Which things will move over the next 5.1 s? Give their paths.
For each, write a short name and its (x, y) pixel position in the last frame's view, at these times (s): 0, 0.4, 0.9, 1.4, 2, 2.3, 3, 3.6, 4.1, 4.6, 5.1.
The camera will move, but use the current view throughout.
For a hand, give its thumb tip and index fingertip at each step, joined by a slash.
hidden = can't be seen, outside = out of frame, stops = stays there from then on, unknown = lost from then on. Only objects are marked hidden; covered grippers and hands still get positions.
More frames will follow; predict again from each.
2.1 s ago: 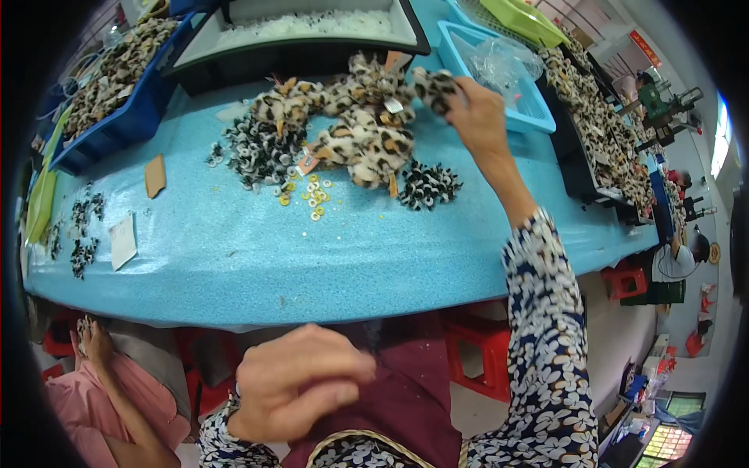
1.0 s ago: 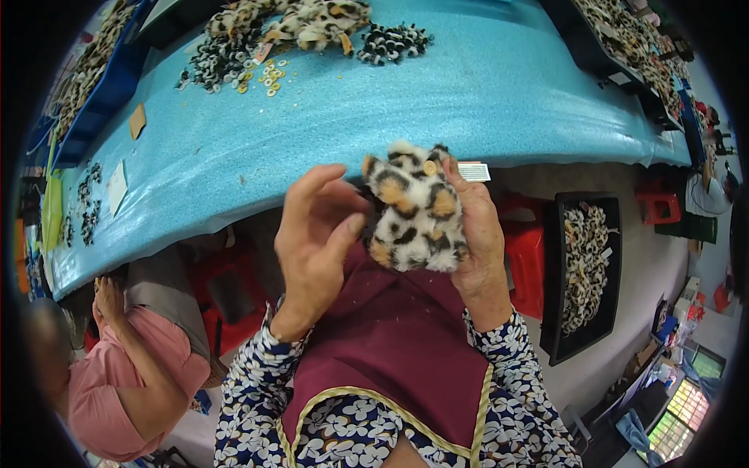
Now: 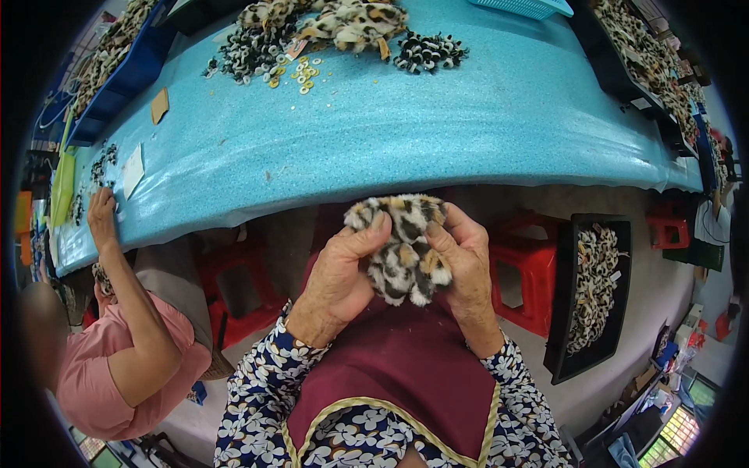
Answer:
leopard-print plush toy: (403, 246) (400, 248) (377, 307) (376, 304) (375, 308) (373, 308) (370, 309) (371, 302) (378, 304) (389, 313) (388, 315)
black plastic toy eye: hidden hidden hidden (458, 63) (472, 79) (469, 81) (460, 82) (390, 291) (391, 289) hidden hidden
left hand: (382, 219)/(399, 206) (377, 215)/(397, 216) (382, 292)/(390, 292) (381, 290)/(388, 287) (371, 291)/(381, 294) (372, 294)/(379, 294) (368, 290)/(379, 286) (364, 273)/(384, 277) (370, 277)/(388, 286) (389, 316)/(388, 293) (388, 321)/(388, 298)
right hand: (428, 217)/(417, 215) (423, 213)/(419, 229) (504, 87)/(503, 77) (465, 69)/(465, 56) (479, 84)/(474, 65) (474, 88)/(469, 66) (471, 81)/(463, 71) (399, 291)/(392, 279) (401, 289)/(395, 280) (400, 304)/(399, 301) (405, 306)/(401, 305)

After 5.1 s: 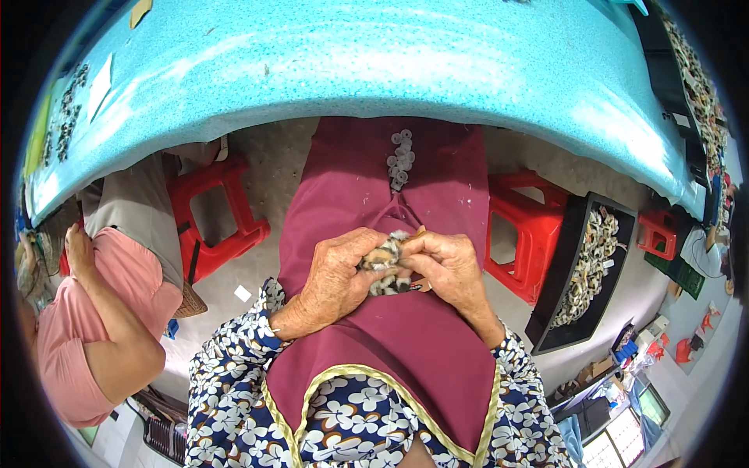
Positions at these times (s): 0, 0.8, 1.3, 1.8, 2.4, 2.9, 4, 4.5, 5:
leopard-print plush toy: (390, 263) (360, 297) (353, 295) (356, 291) (357, 294) (361, 285) (365, 282) stops
left hand: (389, 270)/(393, 244) (350, 306)/(348, 297) (342, 305)/(338, 301) (339, 305)/(340, 301) (339, 320)/(345, 303) (346, 331)/(354, 322) (350, 308)/(370, 294) (344, 309)/(356, 298) (349, 261)/(349, 258)
right hand: (409, 255)/(405, 254) (379, 311)/(381, 306) (378, 332)/(369, 332) (375, 343)/(374, 339) (378, 338)/(379, 338) (396, 336)/(397, 338) (395, 323)/(399, 328) (386, 304)/(371, 299) (375, 282)/(384, 274)

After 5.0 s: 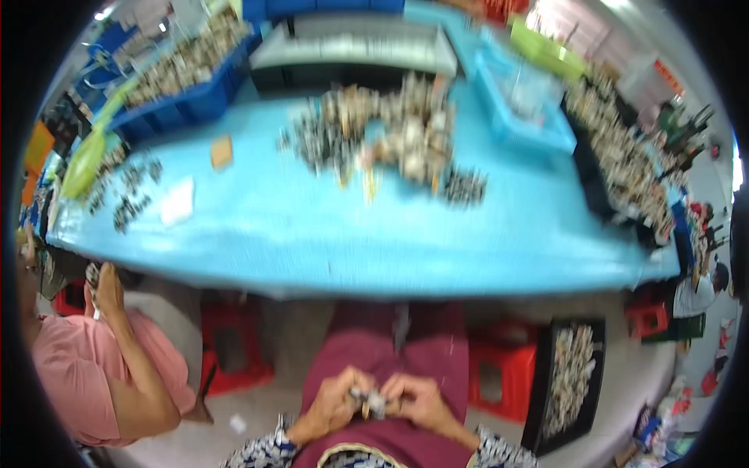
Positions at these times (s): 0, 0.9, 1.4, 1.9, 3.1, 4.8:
leopard-print plush toy: (372, 404) (389, 391) (391, 395) (388, 396) (386, 393) (385, 366)
left hand: (363, 393)/(364, 389) (391, 399)/(401, 395) (389, 397)/(401, 386) (386, 398)/(394, 386) (390, 393)/(385, 378) (392, 374)/(392, 351)
right hand: (383, 407)/(389, 401) (406, 321)/(398, 309) (386, 366)/(379, 361) (384, 382)/(375, 380) (393, 374)/(387, 369) (395, 352)/(391, 343)

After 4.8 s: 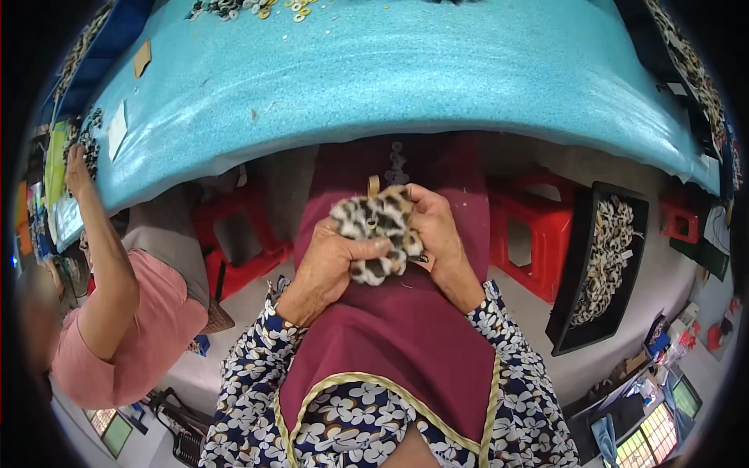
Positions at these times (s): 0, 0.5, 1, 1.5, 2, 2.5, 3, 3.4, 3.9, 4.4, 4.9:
leopard-print plush toy: (378, 233) (382, 239) (373, 239) (356, 216) (357, 212) (358, 205) (370, 216) (378, 225) (380, 259) (366, 293) (345, 319)
black plastic toy eye: (372, 223) (374, 222) hidden hidden hidden (349, 188) (365, 201) hidden hidden hidden hidden
black plastic toy eye: hidden hidden hidden (476, 8) (497, 29) (473, 122) (395, 207) (396, 227) hidden hidden hidden
left hand: (385, 244)/(386, 212) (391, 247)/(394, 213) (378, 231)/(388, 211) (359, 210)/(366, 191) (360, 204)/(367, 189) (358, 195)/(368, 181) (376, 206)/(383, 191) (387, 238)/(383, 216) (397, 284)/(396, 256) (379, 296)/(373, 267) (361, 330)/(344, 297)
right hand: (392, 213)/(385, 201) (395, 194)/(388, 198) (407, 213)/(414, 213) (478, 21)/(474, 4) (517, 48)/(513, 16) (480, 128)/(472, 110) (400, 208)/(399, 195) (398, 223)/(398, 215) (408, 271)/(402, 266) (390, 275)/(391, 264) (373, 316)/(377, 308)

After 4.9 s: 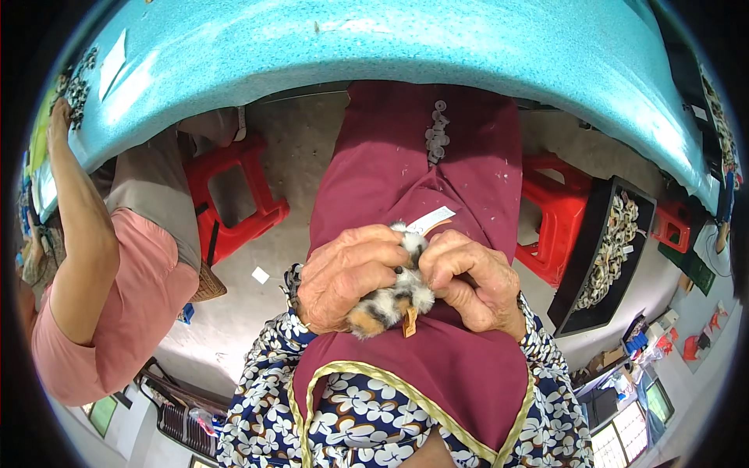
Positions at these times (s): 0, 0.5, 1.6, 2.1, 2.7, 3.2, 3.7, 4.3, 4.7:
leopard-print plush toy: (394, 292) (414, 296) (388, 287) (391, 275) (397, 256) (411, 264) (408, 247) (393, 228) (383, 209)
small translucent plastic washer: hidden hidden (393, 248) (403, 244) (405, 235) (414, 224) (419, 225) hidden hidden
left hand: (408, 305)/(398, 266) (419, 304)/(428, 281) (390, 287)/(394, 264) (402, 267)/(397, 247) (405, 246)/(397, 238) (406, 268)/(411, 238) (421, 245)/(416, 222) (398, 235)/(396, 209) (389, 214)/(381, 204)
right hand: (427, 289)/(435, 281) (460, 137)/(453, 130) (403, 247)/(392, 238) (416, 244)/(403, 236) (417, 234)/(406, 231) (423, 227)/(414, 216) (427, 230)/(421, 219) (418, 241)/(414, 220) (393, 217)/(398, 208)

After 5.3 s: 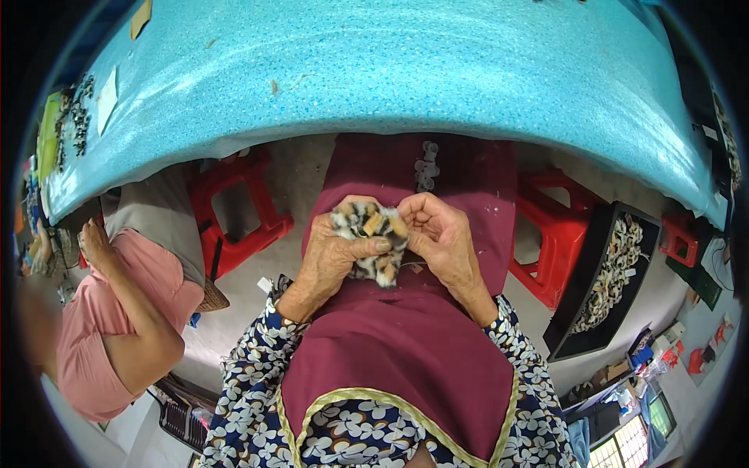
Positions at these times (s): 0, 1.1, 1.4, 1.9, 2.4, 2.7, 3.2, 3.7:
leopard-print plush toy: (372, 238) (394, 257) (403, 261) (404, 259) (383, 265) (385, 258) (384, 252) (384, 242)
black plastic toy eye: hidden (408, 244) (421, 246) (421, 242) (392, 256) (394, 249) (395, 243) (394, 233)
black plastic toy eye: hidden (422, 256) (430, 258) (431, 254) (402, 265) (405, 256) (404, 252) (404, 244)
left hand: (388, 243)/(383, 214) (377, 232)/(402, 226) (391, 238)/(413, 238) (387, 229)/(414, 229) (373, 252)/(392, 244) (375, 245)/(394, 233) (374, 237)/(393, 229) (377, 224)/(394, 223)
right hand: (396, 231)/(396, 216) (423, 227)/(411, 218) (405, 219)/(394, 213) (412, 212)/(399, 206) (584, 170)/(579, 161) (602, 23)/(603, 10) (574, 16)/(573, 7) (570, 19)/(567, 8)

